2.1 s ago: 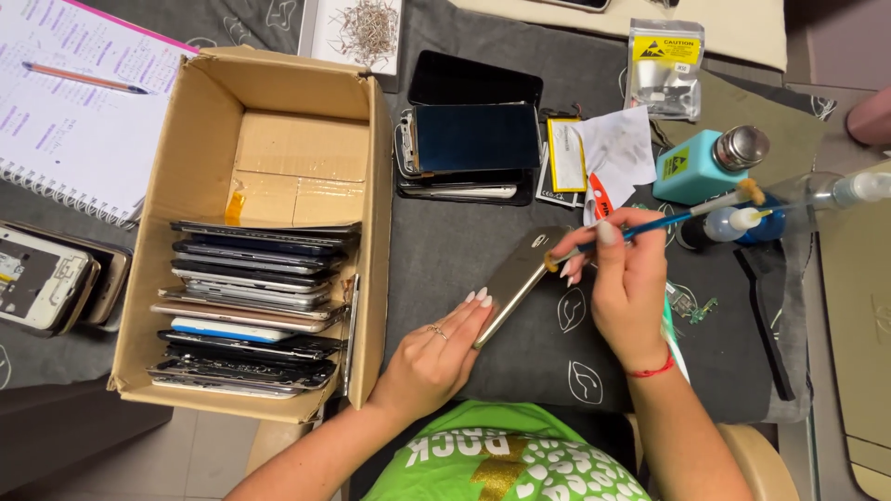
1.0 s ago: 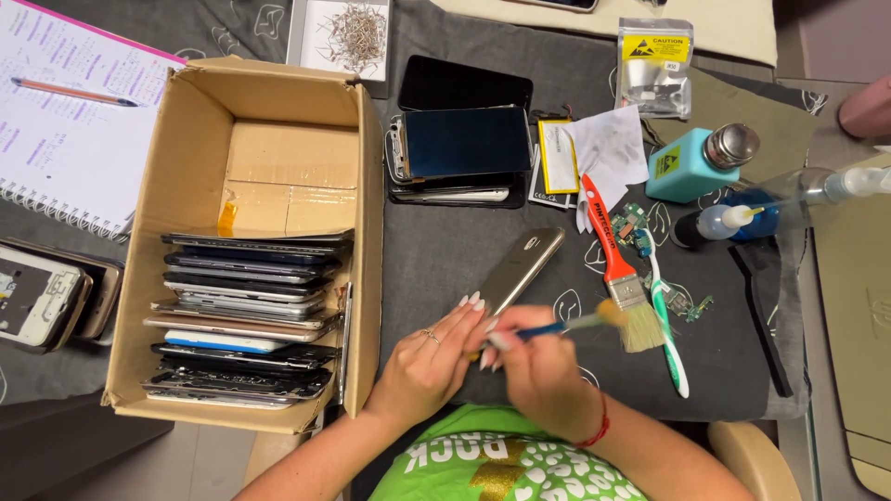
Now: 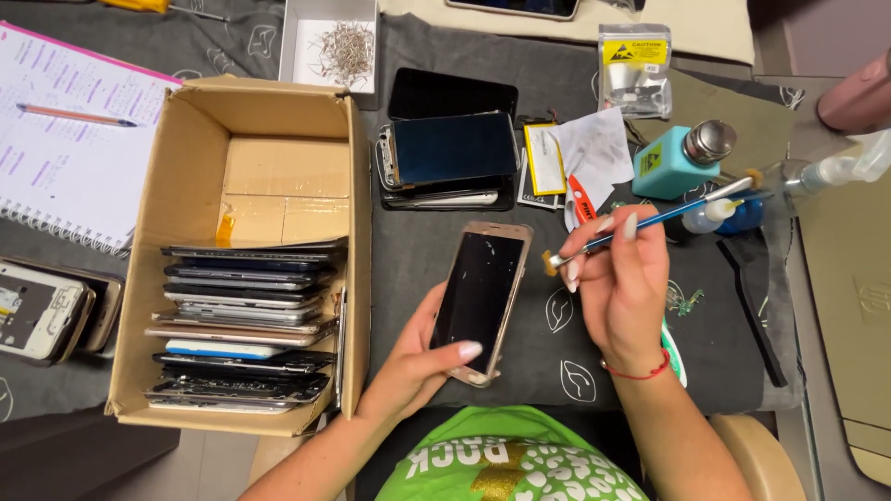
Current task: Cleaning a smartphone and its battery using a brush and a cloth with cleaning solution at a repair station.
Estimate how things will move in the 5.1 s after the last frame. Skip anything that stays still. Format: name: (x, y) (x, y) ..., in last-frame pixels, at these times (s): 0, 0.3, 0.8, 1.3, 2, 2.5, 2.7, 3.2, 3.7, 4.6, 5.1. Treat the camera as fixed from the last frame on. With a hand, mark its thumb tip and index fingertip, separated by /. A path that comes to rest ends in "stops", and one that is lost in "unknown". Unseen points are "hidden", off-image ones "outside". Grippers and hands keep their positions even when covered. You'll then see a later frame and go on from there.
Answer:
gold smartphone: (480, 301) (481, 305) (480, 301) (482, 302) (479, 302) (479, 300) (479, 300) (502, 305) (517, 297) (500, 283) (504, 295)
blue double-ended brush: (651, 221) (631, 230) (638, 248) (649, 253) (613, 259) (575, 319) (589, 292) (658, 356) (697, 450) (655, 301) (640, 249)
left hand: (474, 348)/(469, 279) (462, 318)/(476, 281) (459, 316)/(472, 277) (459, 317)/(472, 278) (460, 318)/(473, 279) (460, 314)/(475, 279) (463, 315)/(478, 280) (486, 329)/(505, 309) (518, 312)/(513, 300) (521, 311)/(486, 276) (484, 320)/(482, 299)
right hand: (629, 219)/(609, 231) (584, 226)/(575, 223) (593, 236)/(579, 235) (605, 243)/(590, 239) (567, 255)/(552, 260) (520, 310)/(516, 314) (537, 275)/(500, 289) (588, 345)/(578, 348) (640, 415)/(639, 390) outside/(582, 482) (624, 243)/(600, 253)

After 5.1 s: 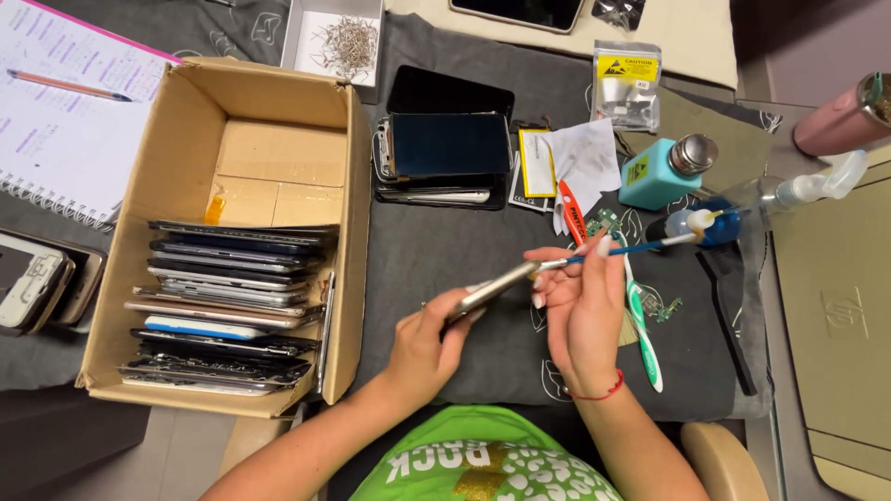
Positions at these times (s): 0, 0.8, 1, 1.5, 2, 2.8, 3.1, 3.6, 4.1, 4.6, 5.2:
gold smartphone: (490, 291) (512, 317) (515, 319) (521, 315) (494, 290) (253, 185) (261, 206) (273, 240) (293, 207) (259, 204) (259, 204)
blue double-ended brush: (624, 250) (706, 290) (663, 369) (650, 391) (681, 371) (546, 292) (539, 294) (528, 301) (536, 308) (560, 305) (557, 303)
left hand: (469, 315)/(468, 294) (451, 330)/(483, 308) (450, 328)/(485, 310) (453, 328)/(488, 313) (479, 336)/(446, 296) (206, 208)/(190, 143) (242, 213)/(248, 192) (223, 218)/(240, 219) (308, 158)/(322, 133) (562, 188)/(574, 150) (542, 215)/(553, 119)
right hand: (609, 244)/(585, 253) (635, 278)/(627, 289) (581, 338)/(571, 344) (565, 357)/(561, 358) (631, 355)/(621, 346) (521, 299)/(514, 318) (513, 301)/(505, 320) (507, 307)/(498, 325) (519, 317)/(505, 338) (548, 311)/(535, 331) (546, 311)/(536, 333)

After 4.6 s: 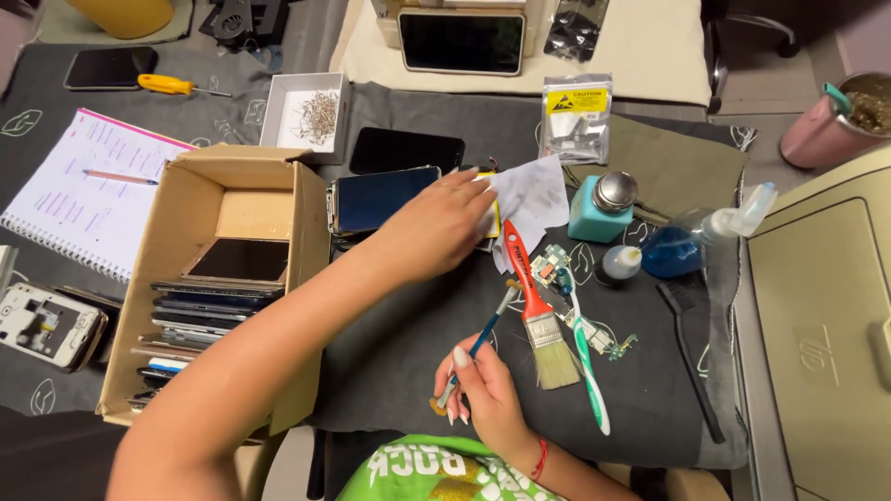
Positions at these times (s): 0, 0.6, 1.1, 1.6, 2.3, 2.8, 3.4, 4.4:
blue double-ended brush: (477, 345) (474, 343) (481, 362) (650, 371) (637, 360) stops
yellow-edged battery: (490, 209) (487, 213) (420, 283) (441, 351) (426, 324) (418, 325) stops
small white cloth: (504, 256) (504, 256) (504, 256) (504, 256) (497, 255) (502, 245) (445, 322) (436, 291)
left hand: (486, 231)/(496, 194) (488, 253)/(493, 162) (424, 330)/(423, 239) (455, 392)/(436, 320) (426, 367)/(415, 319) (412, 366)/(406, 322) (408, 362)/(402, 313) (411, 357)/(401, 310)
right hand: (459, 353)/(452, 371) (457, 352)/(453, 373) (460, 375)/(458, 385) (627, 406)/(631, 401) (487, 275)/(497, 255) (496, 248)/(495, 245) (406, 392)/(408, 337) (418, 322)/(407, 293)

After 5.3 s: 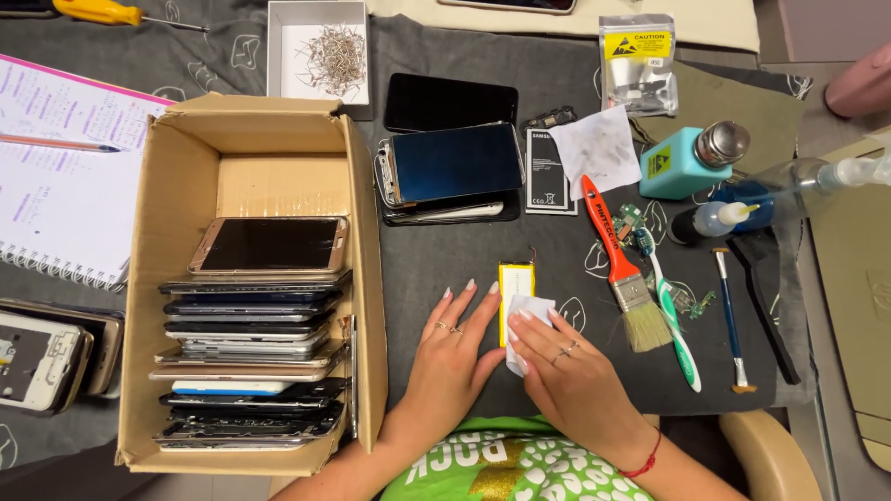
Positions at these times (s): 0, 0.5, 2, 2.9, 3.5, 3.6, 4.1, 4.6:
yellow-edged battery: (517, 303) (516, 305) (507, 291) (495, 280) (510, 283) (510, 287) (509, 279) (508, 279)
small white cloth: (529, 323) (527, 257) (530, 333) (521, 250) (509, 249) (511, 276) (499, 261) (520, 283)
left hand: (504, 346)/(498, 296) (512, 345)/(500, 298) (503, 342)/(506, 315) (509, 342)/(500, 302) (535, 384)/(535, 351) (533, 380)/(531, 352) (531, 376)/(529, 348) (527, 376)/(525, 347)
right hand: (524, 362)/(507, 338) (522, 291)/(505, 268) (544, 332)/(527, 317) (532, 265)/(526, 257) (531, 295)/(496, 265) (537, 320)/(496, 287) (519, 299)/(488, 273) (563, 325)/(508, 295)

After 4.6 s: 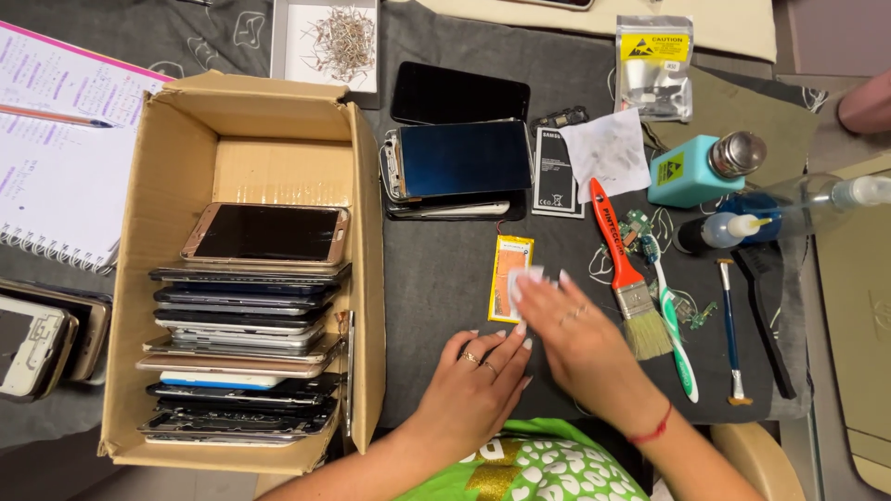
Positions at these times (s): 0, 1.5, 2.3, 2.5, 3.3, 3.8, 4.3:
yellow-edged battery: (511, 278) (506, 280) (356, 356) (349, 323) (343, 355) stops
small white cloth: (523, 283) hidden (584, 248) stops
left hand: (527, 377)/(526, 348) (518, 371)/(515, 354) (514, 397)/(510, 393) (520, 394)/(517, 387) (524, 400)/(535, 374) (531, 396)/(533, 387) (533, 396)/(534, 387)
right hand: (565, 328)/(512, 295) (506, 270)/(518, 232) (359, 425)/(335, 419) (336, 414)/(318, 405) (464, 344)/(455, 322) (542, 224)/(553, 175) (556, 204)/(562, 188)

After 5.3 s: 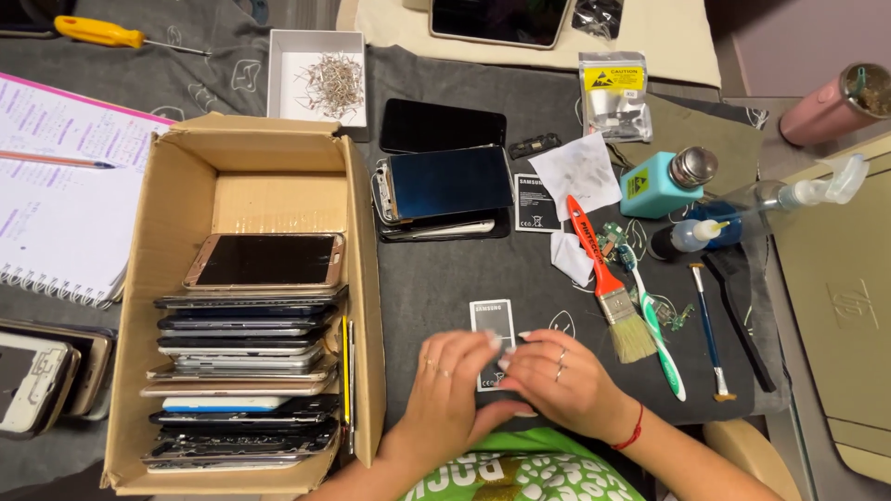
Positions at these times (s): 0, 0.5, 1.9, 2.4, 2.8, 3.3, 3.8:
small white cloth: (571, 257) (567, 255) (493, 363) (479, 281) (514, 316) (516, 342) (489, 304)
left hand: (529, 404)/(494, 344) (525, 398)/(479, 298) (512, 408)/(480, 302) (513, 388)/(475, 302) (514, 391)/(474, 300) (517, 417)/(472, 299) (499, 399)/(471, 296)
right hand: (500, 383)/(506, 371) (559, 277)/(571, 256) (511, 413)/(479, 389) (490, 324)/(466, 298) (522, 363)/(497, 334) (525, 392)/(499, 359) (481, 358)/(457, 328)

